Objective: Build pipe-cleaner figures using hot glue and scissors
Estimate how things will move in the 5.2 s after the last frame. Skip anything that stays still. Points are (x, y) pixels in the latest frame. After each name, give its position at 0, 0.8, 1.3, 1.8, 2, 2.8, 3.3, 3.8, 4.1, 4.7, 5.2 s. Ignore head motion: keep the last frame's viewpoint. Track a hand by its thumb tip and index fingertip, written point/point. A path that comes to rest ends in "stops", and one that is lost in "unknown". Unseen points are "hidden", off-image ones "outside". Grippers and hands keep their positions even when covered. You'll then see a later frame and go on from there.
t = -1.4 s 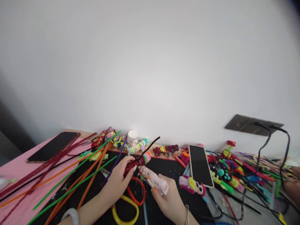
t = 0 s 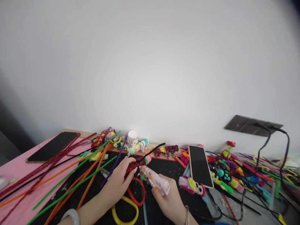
dark red pipe-cleaner figure with striped top and black strand: (138, 164) (138, 162) (143, 177) (143, 174) (142, 173) (142, 172) (141, 171) (141, 171) (140, 170) (140, 166) (143, 170)
pale pink hot glue gun: (155, 179) (162, 164) (165, 170) stops
left hand: (134, 168)/(137, 161) (133, 165)/(135, 159) (139, 184)/(143, 167) (138, 179)/(141, 164) (138, 177)/(140, 162) (138, 175)/(139, 161) (139, 174)/(139, 160) (137, 173)/(137, 159) (136, 170)/(136, 158) (136, 165)/(135, 156) (138, 169)/(142, 162)
right hand: (155, 187)/(157, 192) (165, 172)/(166, 162) (158, 181)/(156, 171) (153, 186)/(148, 183) (153, 186)/(146, 182) (149, 184)/(144, 184) (149, 186)/(143, 184) (148, 190)/(141, 184) (148, 193)/(139, 182) (149, 191)/(141, 183) (154, 184)/(146, 177)

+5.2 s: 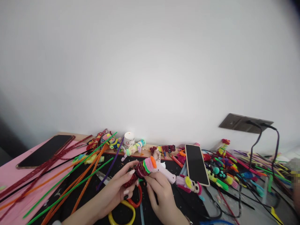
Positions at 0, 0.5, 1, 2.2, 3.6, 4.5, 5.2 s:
right hand: (150, 184)/(142, 177) (151, 184)/(143, 181) (150, 185)/(142, 182) (150, 186)/(142, 183) (150, 188)/(141, 184) stops

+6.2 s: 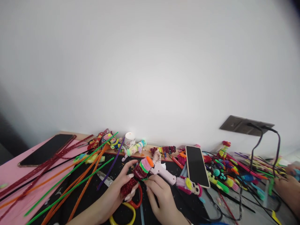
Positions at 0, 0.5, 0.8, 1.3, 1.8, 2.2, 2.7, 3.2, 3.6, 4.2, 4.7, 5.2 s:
dark red pipe-cleaner figure with striped top and black strand: (138, 174) (138, 173) (138, 173) (138, 174) (138, 174) (138, 173) (138, 174) (138, 174) (135, 168) (119, 150) (119, 153) (119, 153)
translucent glue stick: (142, 209) (142, 209) (142, 209) (142, 209) (142, 209) (142, 209) (142, 209) (142, 209) (142, 209) (140, 190) (140, 176) (148, 166)
left hand: (133, 171)/(138, 161) (134, 173)/(139, 164) (133, 172)/(139, 163) (134, 171)/(138, 161) (132, 171)/(138, 161) (131, 170)/(138, 162) (132, 171)/(138, 161) (132, 172)/(137, 160) (133, 170)/(134, 157) (118, 158)/(115, 143) (116, 158)/(113, 144) (115, 159)/(114, 145)
right hand: (149, 189)/(141, 186) (150, 187)/(142, 186) (150, 187)/(142, 186) (149, 188)/(141, 186) (149, 188)/(141, 185) (149, 188)/(141, 185) (149, 189)/(141, 185) (149, 188)/(141, 186) (150, 184)/(144, 180) (145, 206)/(145, 197) (147, 195)/(145, 195) (151, 183)/(145, 190)

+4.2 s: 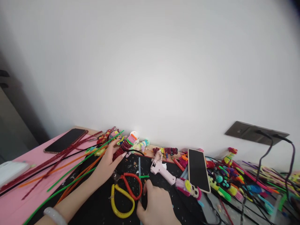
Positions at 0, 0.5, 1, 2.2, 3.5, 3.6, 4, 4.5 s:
dark red pipe-cleaner figure with striped top and black strand: (124, 146) (124, 149) (124, 149) (120, 149) (117, 144) (117, 144) (115, 145) (116, 148)
translucent glue stick: (140, 184) (141, 173) (149, 163) (158, 165) (166, 168) (163, 169) (156, 165) (170, 171)
left hand: (123, 153)/(121, 140) (121, 153)/(119, 141) (120, 154)/(119, 142) (118, 155)/(117, 140) (116, 149)/(113, 137) stops
right hand: (144, 200)/(144, 192) (147, 191)/(145, 191) (151, 179)/(145, 185) (153, 173)/(151, 174) (154, 178)/(158, 173) (153, 178)/(158, 171) (148, 179)/(151, 180) (147, 180)/(154, 180)

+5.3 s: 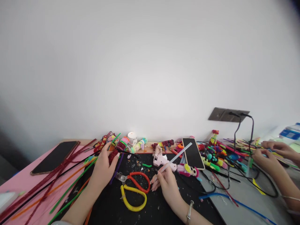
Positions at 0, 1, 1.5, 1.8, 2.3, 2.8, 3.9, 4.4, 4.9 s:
dark red pipe-cleaner figure with striped top and black strand: (118, 149) (127, 160) (126, 154) (125, 154) (124, 155) (128, 152) stops
translucent glue stick: (174, 159) (134, 159) (114, 158) (116, 155) (119, 152) (130, 152) (112, 178) (130, 178) (132, 177)
scissors with red and yellow handles: (126, 182) (126, 182) (126, 182) (126, 182) (126, 182) (126, 182) (167, 166) (166, 166) (162, 167)
left hand: (118, 153)/(112, 140) (140, 170)/(140, 160) (120, 154)/(124, 162) unknown
right hand: (158, 169)/(159, 171) (144, 185)/(140, 182) (144, 179)/(138, 176) (148, 163)/(141, 162) (143, 163)/(140, 169) (145, 169)/(142, 173) (175, 171)/(172, 170) (163, 171)/(168, 170) (162, 173)/(163, 164)

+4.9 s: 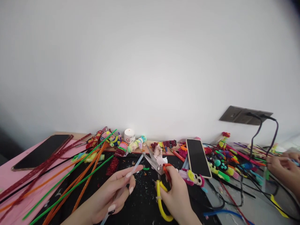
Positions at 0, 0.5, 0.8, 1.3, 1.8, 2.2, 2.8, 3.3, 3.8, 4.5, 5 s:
translucent glue stick: (123, 186) (122, 190) (121, 192) (117, 192) (115, 192) (116, 191) stops
right hand: (161, 182)/(162, 170) (159, 182)/(161, 173) (159, 182)/(161, 175) (162, 182)/(162, 175) (159, 183)/(162, 171) (157, 184)/(161, 170) (157, 182)/(161, 170) (159, 180)/(161, 174) (160, 180)/(163, 182) (162, 185)/(160, 173) (161, 183)/(160, 173)

